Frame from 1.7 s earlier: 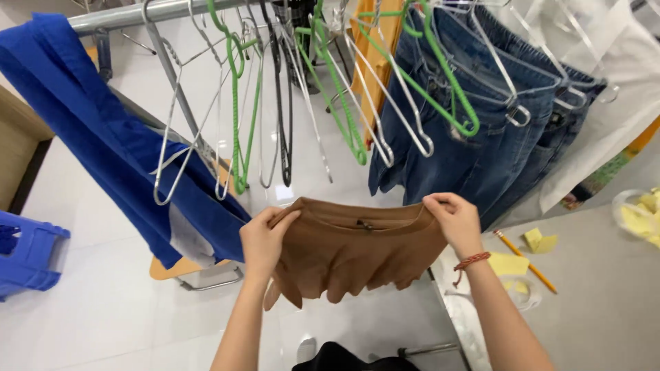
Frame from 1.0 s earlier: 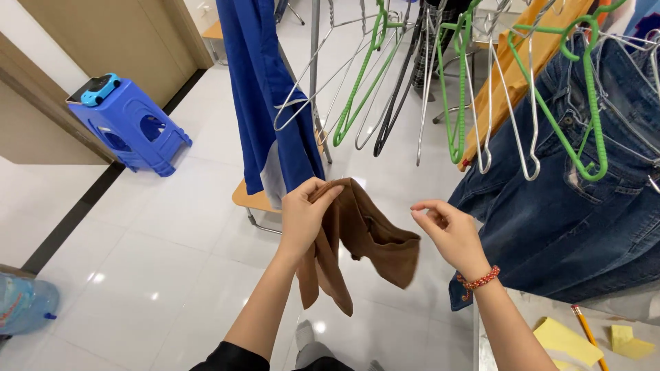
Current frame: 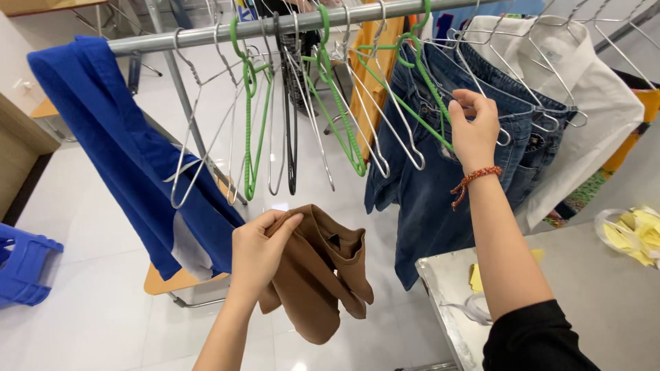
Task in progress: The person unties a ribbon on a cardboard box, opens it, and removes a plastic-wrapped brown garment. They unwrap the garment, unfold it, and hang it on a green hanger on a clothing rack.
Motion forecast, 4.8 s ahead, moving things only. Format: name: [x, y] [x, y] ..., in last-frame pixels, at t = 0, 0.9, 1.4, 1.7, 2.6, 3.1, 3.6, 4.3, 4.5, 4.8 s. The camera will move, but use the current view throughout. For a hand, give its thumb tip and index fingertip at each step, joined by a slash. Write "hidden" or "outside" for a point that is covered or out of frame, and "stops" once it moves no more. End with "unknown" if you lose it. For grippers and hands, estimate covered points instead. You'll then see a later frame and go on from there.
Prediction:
brown shirt: [315, 268] [303, 288] [314, 309] [311, 324] [250, 353] [269, 336] [258, 335] [260, 342] [255, 341] [248, 333]
green plastic hanger: [418, 88] [469, 144] [462, 269] [459, 307] [353, 272] [360, 263] [354, 275] [295, 271] [288, 268] [277, 257]
left hand: [297, 217]/[295, 223] [314, 235]/[313, 236] [325, 262]/[320, 263] [323, 265]/[315, 275] [260, 296]/[261, 295] [203, 295]/[200, 310] [197, 294]/[190, 304] [216, 285]/[216, 284] [221, 287]/[216, 281] [208, 281]/[200, 281]
right hand: [451, 103]/[454, 93] [460, 178]/[453, 198] [481, 300]/[473, 288] [494, 322]/[485, 310] [372, 273]/[377, 292] [394, 259]/[397, 274] [367, 262]/[373, 295] [266, 268]/[266, 265] [259, 263]/[258, 256] [273, 278]/[271, 248]

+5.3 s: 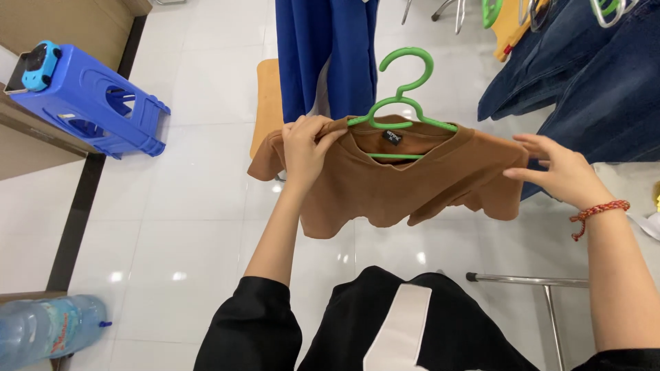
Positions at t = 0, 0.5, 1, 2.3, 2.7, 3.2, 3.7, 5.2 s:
brown shirt: [392, 185] [443, 184] [510, 188] outside outside outside outside outside
green plastic hanger: [399, 122] [456, 128] [516, 141] outside outside outside outside hidden
left hand: [342, 128]/[336, 136] [380, 134]/[373, 140] [413, 134]/[407, 138] [592, 93]/[605, 83] [642, 42]/[653, 32] outside [623, 115]/[634, 110] outside
right hand: [510, 172]/[513, 144] [521, 151]/[520, 150] [573, 184]/[568, 183] outside outside outside [655, 98]/outside outside

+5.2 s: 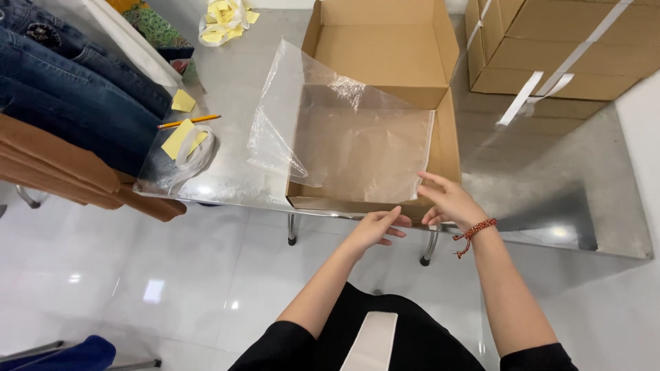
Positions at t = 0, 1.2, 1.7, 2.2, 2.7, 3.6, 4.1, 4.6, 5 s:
clear plastic bag: [345, 134] [402, 170] [402, 169] [408, 176] [393, 185] [384, 183] [377, 162] [388, 154] [383, 148]
left hand: [400, 205]/[410, 220] [293, 195]/[296, 201] [284, 175]/[293, 193] [279, 208]/[279, 211] [279, 194]/[286, 207] [272, 156]/[276, 162] [270, 127]/[275, 133] [278, 60]/[281, 63] [285, 177]/[296, 188]
right hand: [420, 186]/[421, 178] [499, 195]/[495, 198] [491, 184]/[484, 187] [500, 192]/[491, 192] [491, 177]/[480, 183] [481, 154]/[477, 156] [475, 143]/[474, 147] [487, 161]/[483, 164] [483, 186]/[477, 188]

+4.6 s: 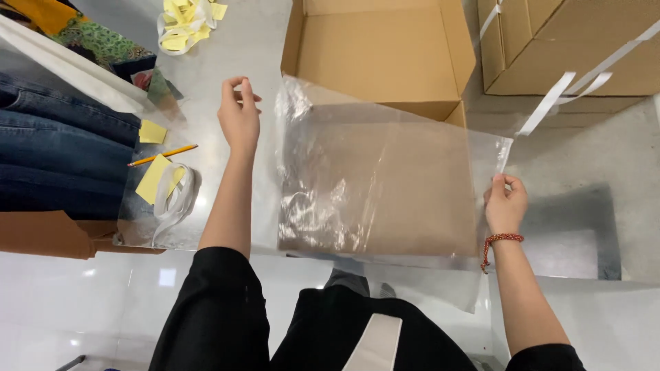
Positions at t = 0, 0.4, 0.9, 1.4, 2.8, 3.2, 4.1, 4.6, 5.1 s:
clear plastic bag: [387, 185] [377, 174] [375, 205] [379, 214] [394, 240] [388, 230] [381, 277] [379, 293] [356, 248]
left hand: [246, 86]/[250, 88] [272, 223]/[286, 232] [411, 308]/[412, 319] [412, 318]/[421, 333] [374, 359]/outside [332, 285]/[318, 278] [286, 292]/[292, 283] [262, 308]/[286, 297] [263, 283]/[277, 311]
right hand: [498, 176]/[494, 178] [495, 207]/[488, 208] [447, 289]/[444, 288] [418, 315]/[418, 327] [502, 226]/[505, 238] [500, 241]/[495, 225] [550, 329]/[498, 293] [525, 257]/[525, 276] [426, 176]/[435, 191]

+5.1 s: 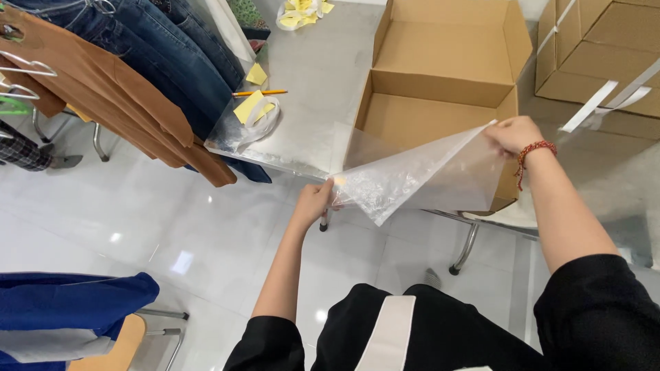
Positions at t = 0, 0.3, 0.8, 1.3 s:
clear plastic bag: [412, 173] [408, 179] [380, 185] [275, 197]
left hand: [331, 179]/[335, 208] [329, 186]/[338, 204] [301, 195]/[305, 207] [187, 241]/[200, 241]
right hand: [483, 130]/[489, 144] [488, 172]/[500, 162] [461, 211]/[466, 206] [370, 160]/[367, 167]

